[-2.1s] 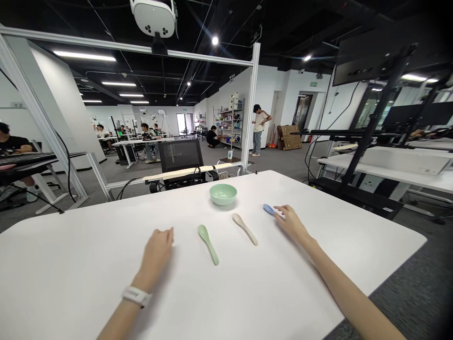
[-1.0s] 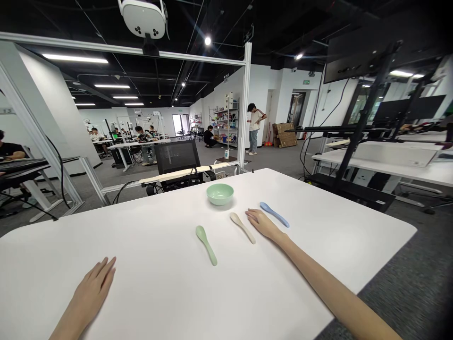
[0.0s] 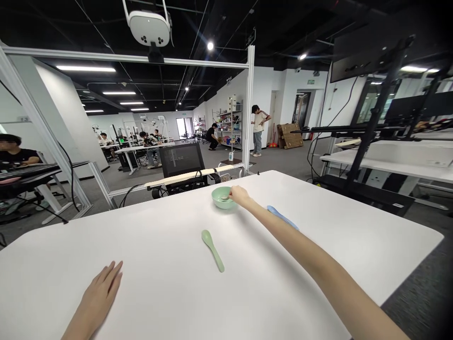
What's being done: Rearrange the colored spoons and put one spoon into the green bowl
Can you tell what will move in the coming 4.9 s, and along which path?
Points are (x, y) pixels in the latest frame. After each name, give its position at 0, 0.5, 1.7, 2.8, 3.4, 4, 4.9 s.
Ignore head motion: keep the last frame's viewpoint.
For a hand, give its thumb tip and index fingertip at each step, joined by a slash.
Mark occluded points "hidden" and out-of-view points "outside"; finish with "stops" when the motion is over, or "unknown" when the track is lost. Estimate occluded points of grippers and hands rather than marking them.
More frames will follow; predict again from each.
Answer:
beige spoon: (228, 198) (232, 200) (232, 200) (264, 212) (274, 220) stops
blue spoon: (282, 217) (282, 217) hidden hidden (281, 216) (248, 231) (252, 233)
right hand: (231, 196)/(230, 198) (243, 199)/(241, 199) (238, 193)/(235, 192) (263, 212)/(263, 213) (278, 214)/(282, 220) (244, 229)/(256, 242) (277, 218)/(279, 219)

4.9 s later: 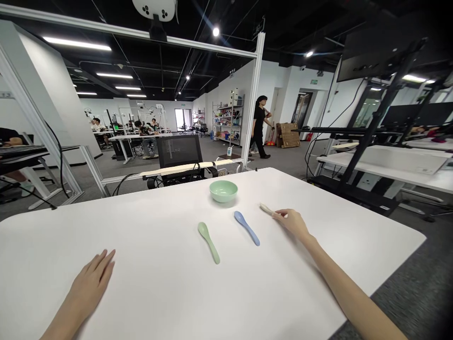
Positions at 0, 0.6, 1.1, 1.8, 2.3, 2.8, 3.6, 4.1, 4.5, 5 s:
beige spoon: (273, 213) (277, 213) (278, 213) (279, 214) (279, 214) (279, 214) (254, 191) (226, 193) stops
right hand: (274, 214)/(274, 215) (279, 214)/(279, 213) (280, 215)/(279, 214) (276, 211)/(278, 208) (251, 216)/(245, 212) (251, 216)/(246, 213) (255, 194)/(253, 195) (227, 192)/(227, 194) (238, 191)/(235, 188) (252, 218)/(248, 214)

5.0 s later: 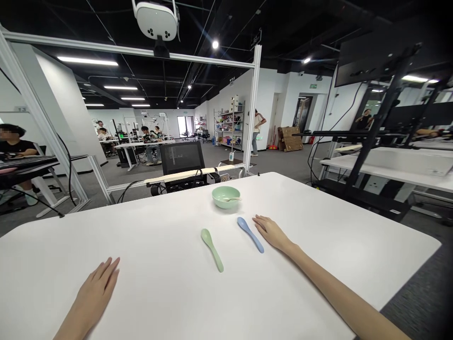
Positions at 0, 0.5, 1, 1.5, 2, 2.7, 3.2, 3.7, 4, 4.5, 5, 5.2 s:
beige spoon: (232, 198) (232, 198) (229, 199) (253, 193) (280, 218) stops
blue spoon: (251, 234) (251, 234) (251, 234) (251, 234) (251, 234) (251, 234) (218, 241) (197, 253) (204, 256) (213, 251) stops
green spoon: (212, 249) (212, 249) (212, 249) (212, 249) (212, 249) (212, 249) (212, 249) (212, 246) (223, 237) (247, 231) stops
left hand: (116, 272)/(117, 260) (117, 272)/(118, 260) (116, 272)/(119, 260) (116, 272)/(119, 260) (117, 272)/(119, 260) (117, 272)/(120, 260) (194, 250)/(196, 262) (200, 241)/(194, 262) (202, 246)/(200, 262) (217, 246)/(209, 246) (215, 243)/(208, 250) (215, 242)/(207, 250)
right hand: (256, 224)/(252, 220) (254, 209)/(248, 207) (229, 200)/(228, 200) (255, 194)/(253, 196) (278, 216)/(279, 218) (261, 220)/(262, 217) (218, 246)/(221, 240) (209, 249)/(209, 241) (225, 244)/(219, 231) (250, 238)/(244, 227) stops

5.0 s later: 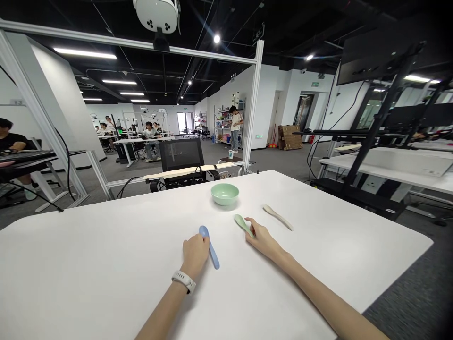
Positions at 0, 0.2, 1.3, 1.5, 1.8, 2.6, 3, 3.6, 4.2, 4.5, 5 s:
beige spoon: (277, 216) (277, 216) (277, 216) (277, 216) (277, 216) (277, 216) (277, 216) (267, 201) (228, 196) stops
left hand: (213, 239)/(206, 246) (213, 238)/(206, 246) (214, 238)/(206, 243) (206, 236)/(202, 245) (158, 236)/(156, 250) (110, 270)/(113, 256) stops
right hand: (248, 234)/(243, 221) (249, 234)/(243, 221) (246, 233)/(243, 222) (246, 228)/(246, 219) (256, 215)/(252, 212) (248, 217)/(244, 214) (253, 214)/(249, 209) (269, 201)/(266, 204) (230, 194)/(229, 195) (229, 190)/(229, 191) (253, 215)/(249, 210)

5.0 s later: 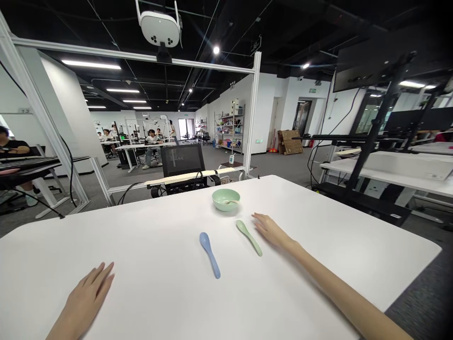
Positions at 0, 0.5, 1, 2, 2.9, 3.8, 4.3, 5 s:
beige spoon: (231, 202) (231, 202) (231, 202) (229, 199) (226, 197) (189, 255) (208, 254) (208, 254)
blue spoon: (210, 254) (210, 254) (210, 254) (210, 254) (210, 254) (205, 243) (265, 222) (281, 221)
left hand: (109, 279)/(111, 265) (107, 280)/(111, 267) (109, 279)/(110, 266) (117, 272)/(122, 259) (121, 269)/(127, 256) (189, 239)/(184, 259) (203, 243)/(204, 253) (203, 242)/(203, 253)
right hand: (255, 221)/(250, 216) (256, 227)/(250, 224) (252, 212)/(246, 208) (230, 197)/(229, 196) (224, 197)/(229, 194) (207, 253)/(203, 245) (265, 222)/(262, 215) (280, 221)/(277, 219)

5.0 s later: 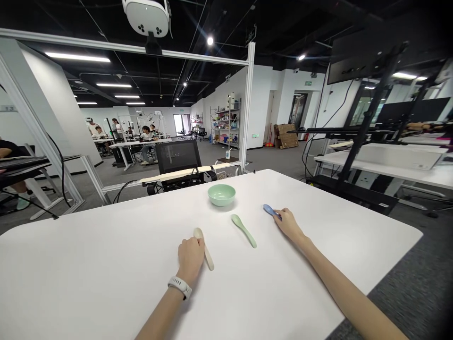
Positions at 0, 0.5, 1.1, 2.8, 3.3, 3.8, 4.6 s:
beige spoon: (205, 248) (205, 248) (205, 248) (203, 247) (203, 247) (203, 247) (212, 209)
left hand: (199, 237)/(199, 248) (198, 237)/(198, 248) (198, 237)/(197, 247) (99, 272)/(107, 261) unknown
right hand: (274, 214)/(271, 213) (269, 212)/(273, 214) (271, 210)/(273, 214) (249, 217)/(246, 211) (249, 218)/(245, 214) (248, 216)/(243, 212) (216, 214)/(212, 216)

